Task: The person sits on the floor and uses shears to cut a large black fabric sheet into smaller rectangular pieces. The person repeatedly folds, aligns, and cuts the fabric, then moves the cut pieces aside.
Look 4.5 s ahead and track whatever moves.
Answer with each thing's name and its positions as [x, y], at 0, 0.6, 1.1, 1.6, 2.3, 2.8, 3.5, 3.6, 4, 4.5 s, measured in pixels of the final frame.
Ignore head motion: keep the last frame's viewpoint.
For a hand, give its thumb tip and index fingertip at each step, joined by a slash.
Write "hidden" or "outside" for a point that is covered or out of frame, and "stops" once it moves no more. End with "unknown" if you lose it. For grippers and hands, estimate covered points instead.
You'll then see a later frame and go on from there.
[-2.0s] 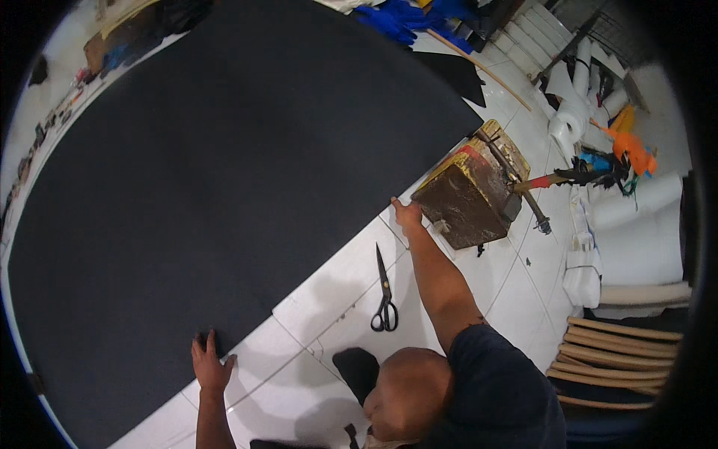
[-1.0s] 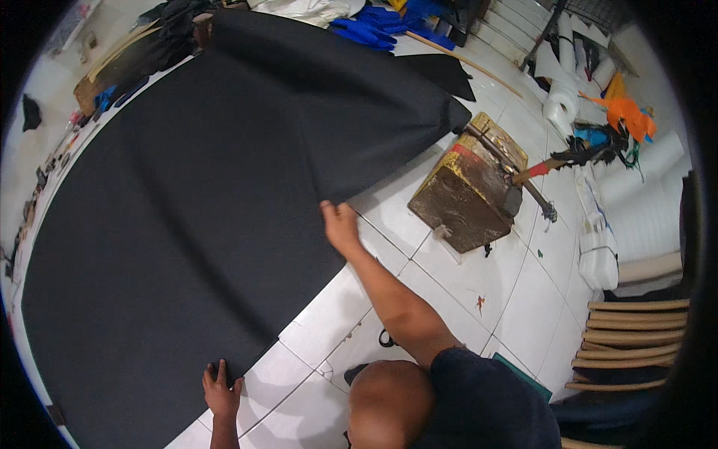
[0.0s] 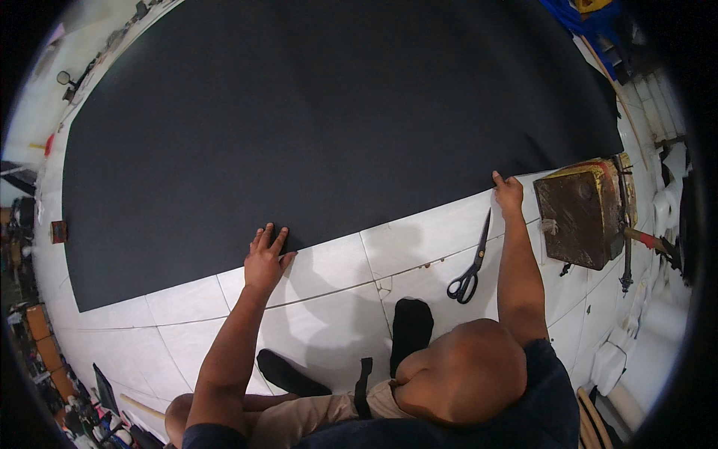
large black fabric sheet: [331, 123] [286, 88] [307, 88] [307, 88] [307, 88] [333, 117] [332, 118] [328, 115] [327, 111] [330, 106]
black-handled shears: [477, 262] [477, 262] [475, 265] [477, 273] [385, 271] [373, 263] [360, 237] [358, 228] [346, 205] [334, 154]
left hand: [292, 254]/[284, 229] [304, 252]/[293, 226] [338, 248]/[339, 227] [338, 239]/[342, 222] [344, 237]/[343, 222] [351, 234]/[349, 228] [350, 234]/[350, 231] [350, 235]/[349, 231] [346, 249]/[345, 230] [346, 258]/[347, 235]
right hand: [495, 172]/[500, 186] [500, 172]/[510, 179] [459, 287]/[472, 277] [433, 296]/[438, 292] [378, 297]/[384, 309] [363, 290]/[371, 298] [360, 268]/[370, 282] [357, 259]/[368, 274] [351, 238]/[363, 255] [340, 198]/[353, 219]

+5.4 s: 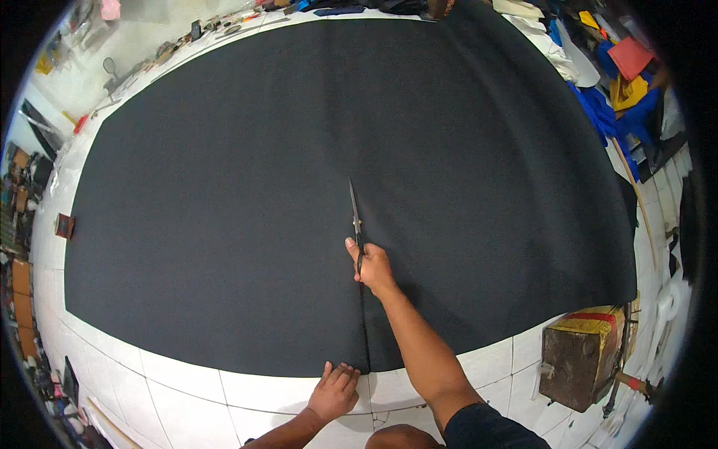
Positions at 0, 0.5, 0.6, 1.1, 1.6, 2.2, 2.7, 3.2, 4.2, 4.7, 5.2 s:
black-handled shears: [357, 223] [353, 178] [354, 178] [350, 161] [347, 146] [338, 79] [338, 71] [337, 74] [330, 30] [330, 20] [328, 17]
left hand: [354, 391]/[357, 372] [357, 385]/[357, 366] [354, 348]/[349, 328] [355, 246]/[328, 217] [357, 268]/[328, 241] [357, 278]/[329, 251] [314, 123]/[302, 113] [317, 101]/[302, 91] [319, 105]/[304, 96] [319, 109]/[304, 101] [319, 115]/[303, 105]
right hand: [348, 237]/[359, 262] [343, 189]/[353, 213] [343, 189]/[352, 213] [347, 199]/[356, 219] [344, 191]/[351, 209] [333, 117]/[343, 136] [331, 106]/[340, 126] [334, 112]/[344, 127] [331, 58]/[337, 73] [328, 42]/[336, 55] [328, 32]/[333, 44]

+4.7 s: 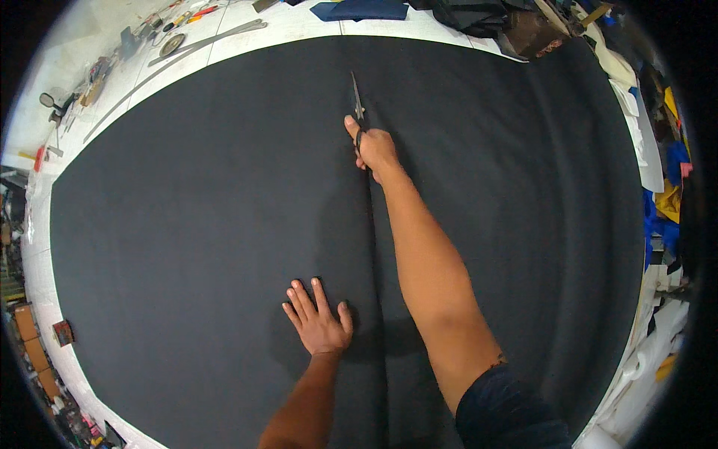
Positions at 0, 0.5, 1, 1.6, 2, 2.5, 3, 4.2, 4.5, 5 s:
large black fabric sheet: [471, 236] [471, 236] [471, 236] [471, 236] [471, 236] [471, 236] [471, 236] [546, 317] [577, 320] [567, 352]
black-handled shears: [360, 110] [347, 64] [389, 150] [441, 384] [474, 430] outside outside hidden hidden hidden
left hand: [339, 303]/[312, 281] [339, 310]/[311, 287] [342, 312]/[313, 289] [316, 288]/[286, 267] outside/[321, 448] outside outside unknown
right hand: [344, 121]/[358, 150] [338, 75]/[348, 101] [379, 184]/[388, 185] [425, 386]/[449, 374] [450, 419]/[465, 409] outside outside unknown

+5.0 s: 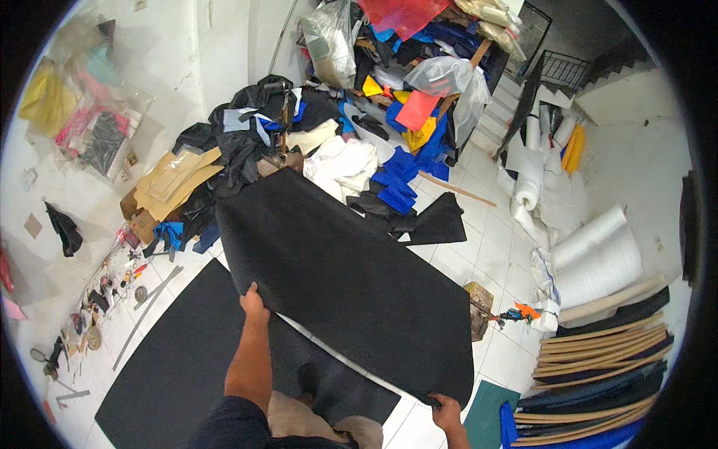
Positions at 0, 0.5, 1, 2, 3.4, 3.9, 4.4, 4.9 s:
large black fabric sheet: [348, 281] [299, 355] [225, 418] outside outside outside outside outside
left hand: [255, 283]/[253, 285] [185, 363]/[181, 358] [150, 429]/[152, 428] unknown
right hand: [434, 406]/[430, 396] outside outside unknown

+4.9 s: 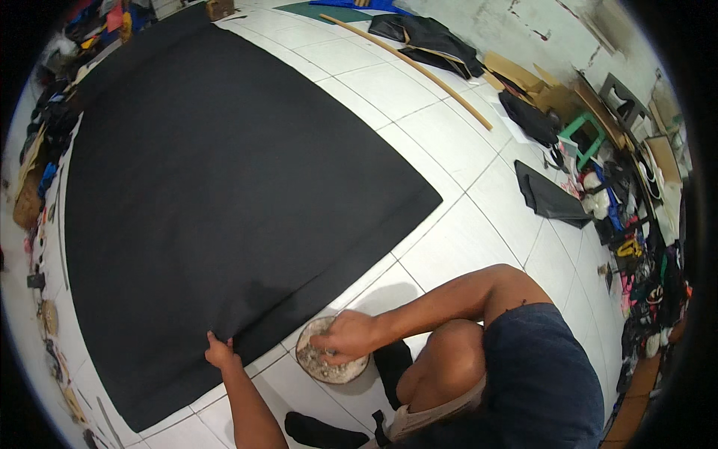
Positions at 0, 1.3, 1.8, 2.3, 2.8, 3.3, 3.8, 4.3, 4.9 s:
large black fabric sheet: [230, 191] [256, 187] [262, 221] [235, 249] [205, 249] [240, 226] [238, 204] [162, 188] [162, 188]
round concrete-filled can weight: [332, 349] [341, 358] [341, 358] [341, 358] [341, 358] [340, 352] [297, 291] [288, 281] [293, 271]
left hand: [207, 330]/[215, 339] [218, 358]/[227, 361] [202, 379]/[208, 377] [209, 383]/[216, 389] [215, 376]/[210, 390] [220, 374]/[215, 388] [207, 379]/[210, 388] [220, 371]/[212, 375] outside
right hand: [330, 359]/[325, 344] [425, 194]/[433, 197] [431, 193]/[440, 193] [433, 192]/[441, 193] [352, 294]/[340, 272] [348, 367]/[350, 354] [293, 299]/[306, 294] [296, 300]/[291, 277] [445, 386]/[428, 359]

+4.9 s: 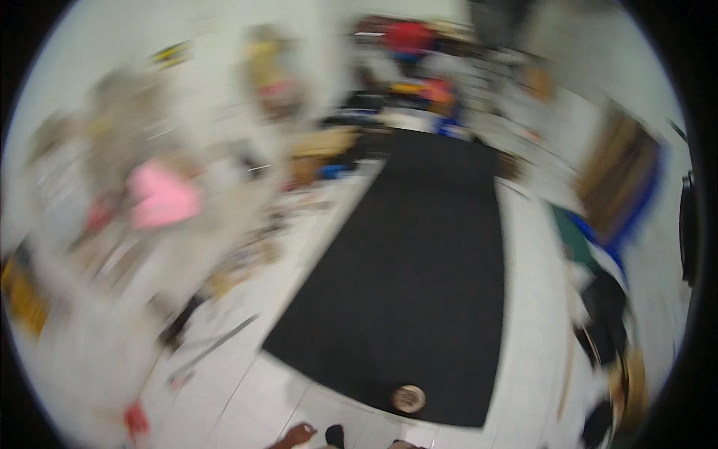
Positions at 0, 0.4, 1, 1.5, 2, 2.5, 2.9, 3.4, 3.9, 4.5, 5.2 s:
large black fabric sheet: [415, 269] [415, 269] [415, 269] [415, 269] [415, 269] [415, 269] [415, 269] [415, 269] [415, 269] [415, 269] [487, 199]
left hand: [317, 430]/[311, 428] outside outside outside outside [508, 415]/[505, 419] [560, 281]/[552, 286] [559, 287]/[554, 290] [559, 201]/[556, 204] [570, 214]/[568, 217] [539, 220]/[535, 222]
right hand: outside [411, 427]/[412, 423] outside [520, 442]/[514, 438] [579, 434]/[578, 430] [600, 413]/[597, 419] [604, 383]/[603, 387] [619, 246]/[620, 249] [583, 203]/[579, 203] [578, 184]/[577, 188] [518, 179]/[519, 186]

